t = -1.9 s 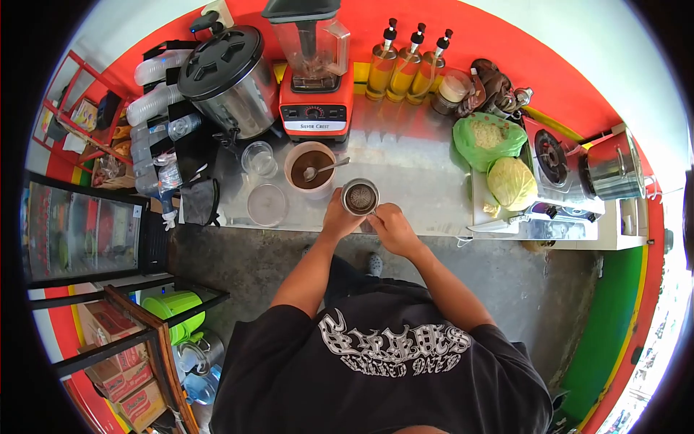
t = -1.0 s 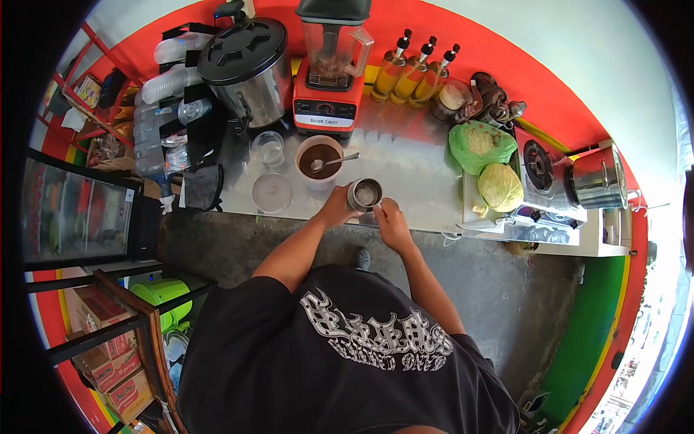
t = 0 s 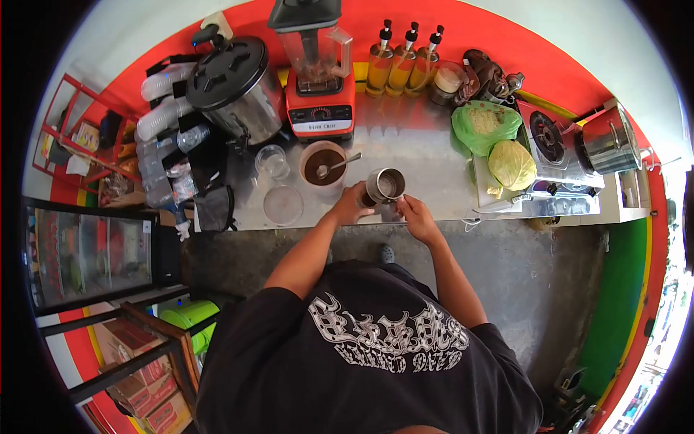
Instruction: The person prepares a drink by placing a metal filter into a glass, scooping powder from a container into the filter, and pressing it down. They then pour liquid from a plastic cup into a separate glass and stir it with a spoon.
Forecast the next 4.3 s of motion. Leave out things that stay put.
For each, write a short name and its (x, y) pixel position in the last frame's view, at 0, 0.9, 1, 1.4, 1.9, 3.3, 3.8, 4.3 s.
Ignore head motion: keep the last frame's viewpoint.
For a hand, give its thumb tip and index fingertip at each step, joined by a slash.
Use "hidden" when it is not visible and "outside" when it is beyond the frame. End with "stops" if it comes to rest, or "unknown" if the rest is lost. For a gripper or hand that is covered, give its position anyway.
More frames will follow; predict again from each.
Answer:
metal coffee filter cup: (387, 184) (415, 186) (415, 186) (420, 184) stops
small round filter press disc: (401, 201) (401, 201) (401, 201) (401, 201) (402, 202) (422, 182) (420, 182) hidden
left hand: (372, 209)/(374, 183) (377, 212)/(370, 182) (378, 211)/(367, 180) (376, 214)/(360, 185) (372, 215)/(355, 182) (375, 209)/(359, 185) (375, 209)/(361, 187) (335, 208)/(332, 197)
right hand: (400, 195)/(396, 207) (424, 195)/(421, 204) (423, 197)/(421, 206) (424, 197)/(427, 197) (405, 211)/(410, 204) (426, 178)/(426, 177) (428, 182)/(428, 176) (380, 170)/(385, 157)

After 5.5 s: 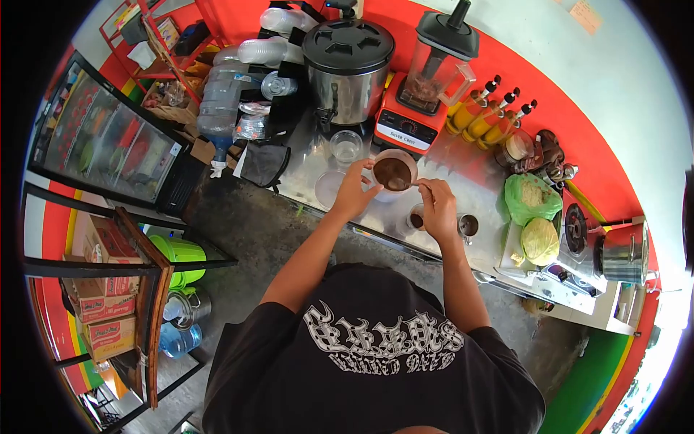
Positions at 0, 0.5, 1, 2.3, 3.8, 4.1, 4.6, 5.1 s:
metal spoon: (410, 184) (449, 204) (434, 219) stops
plastic powder container: (394, 174) (394, 174) (394, 174) (394, 174) hidden (386, 176) (387, 178) (382, 182)
round translucent lid: (330, 189) (330, 189) (330, 189) (338, 196) (388, 169) (388, 171) (388, 173) (385, 177)
left hand: (381, 188)/(373, 161) (408, 203)/(413, 187) (412, 225)/(424, 202) (339, 222)/(333, 177) unknown
right hand: (421, 185)/(419, 180) (478, 204)/(471, 202) (450, 218)/(447, 213) (431, 187)/(435, 177) (396, 195)/(382, 144) (393, 195)/(381, 146) (386, 195)/(383, 148) (377, 199)/(388, 151)

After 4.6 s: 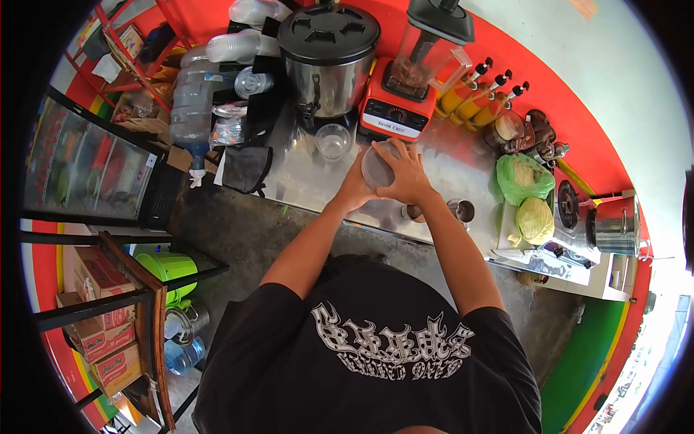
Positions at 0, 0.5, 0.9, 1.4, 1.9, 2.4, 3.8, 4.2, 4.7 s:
plastic powder container: (380, 171) (375, 176) (368, 188) (359, 194) (346, 191) (341, 189) (344, 192) (334, 189) (290, 173)
round translucent lid: (381, 166) (377, 170) (368, 182) (357, 187) (345, 186) (340, 185) (344, 188) (332, 186) (288, 170)
left hand: (392, 195)/(377, 143) (384, 200)/(373, 150) (372, 213)/(366, 163) (358, 216)/(359, 166) (352, 212)/(352, 165) (347, 212)/(344, 165) (352, 214)/(345, 167) (341, 213)/(331, 165) (303, 194)/(278, 157)
right hand: (381, 191)/(374, 141) (372, 195)/(379, 143) (370, 209)/(358, 158) (360, 217)/(346, 166) (336, 208)/(345, 161) (325, 203)/(348, 160) (335, 210)/(339, 165) (324, 211)/(348, 161) (295, 195)/(310, 152)

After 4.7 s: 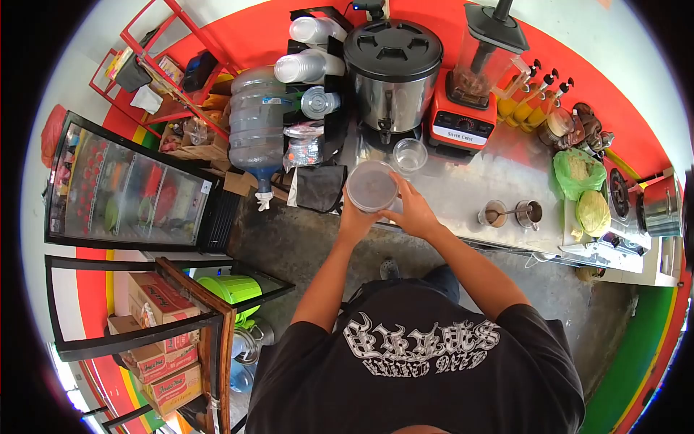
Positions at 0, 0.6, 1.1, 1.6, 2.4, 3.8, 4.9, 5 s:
metal coffee filter cup: (529, 213) (529, 213) (529, 213) (531, 213) (513, 150) (392, 180) stops
plastic powder container: (372, 190) (373, 186) (373, 186) (373, 186) (378, 187) (401, 207) (410, 192) (410, 192)
round translucent lid: (372, 187) (373, 182) (373, 182) (373, 182) (375, 180) (391, 198) (401, 185) (401, 185)
clear plastic cup: (410, 155) (410, 155) (410, 155) (410, 155) (410, 155) (411, 156) (431, 160) (434, 157)
left hand: (387, 210)/(358, 175) (386, 218)/(363, 207) (455, 225)/(456, 222) (479, 220)/(487, 197) (385, 188)/(363, 168) (411, 202)/(368, 165) stops
right hand: (382, 211)/(392, 168) (420, 218)/(431, 193) (494, 226)/(497, 224) (532, 230)/(538, 224) (530, 162)/(524, 169) (420, 175)/(430, 139) (426, 172)/(437, 145) (428, 170)/(440, 142)

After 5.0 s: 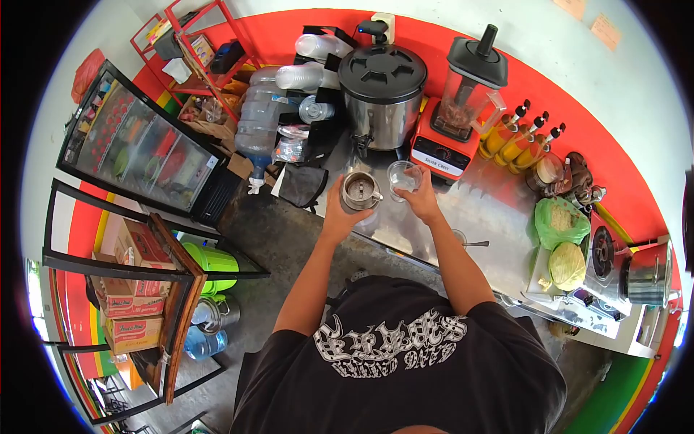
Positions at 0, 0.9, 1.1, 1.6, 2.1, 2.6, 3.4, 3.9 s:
small drinking glass: (459, 238) (459, 238) (459, 238) (468, 249) (472, 246) (457, 243) stops
clear plastic cup: (403, 178) (512, 210) (519, 229) (501, 262) (495, 248) (478, 258) (473, 255) (474, 252)
left hand: (371, 209)/(341, 173) (400, 203)/(393, 189) (431, 221)/(435, 211) (475, 261)/(489, 233) (484, 262)/(491, 240) (452, 258)/(462, 232) (435, 251)/(444, 230) (435, 251)/(444, 230)
right hand: (393, 187)/(412, 165) (497, 222)/(520, 193) (504, 239)/(527, 212) (491, 275)/(506, 241) (492, 260)/(503, 230) (466, 264)/(485, 238) stops

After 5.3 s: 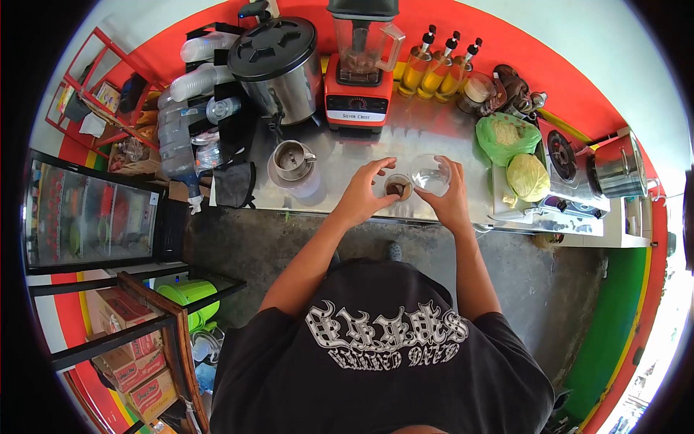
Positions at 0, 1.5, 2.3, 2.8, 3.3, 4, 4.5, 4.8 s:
small drinking glass: (397, 188) (397, 188) (397, 181) (404, 181) stops
clear plastic cup: (430, 175) (334, 156) stops
left hand: (396, 197)/(394, 157) (352, 207)/(348, 182) (394, 202)/(394, 168) stops
right hand: (418, 187)/(437, 155) (352, 180)/(364, 145) (413, 190)/(412, 190) (408, 190)/(407, 188) (412, 192)/(410, 190) (414, 186)/(413, 183) stops

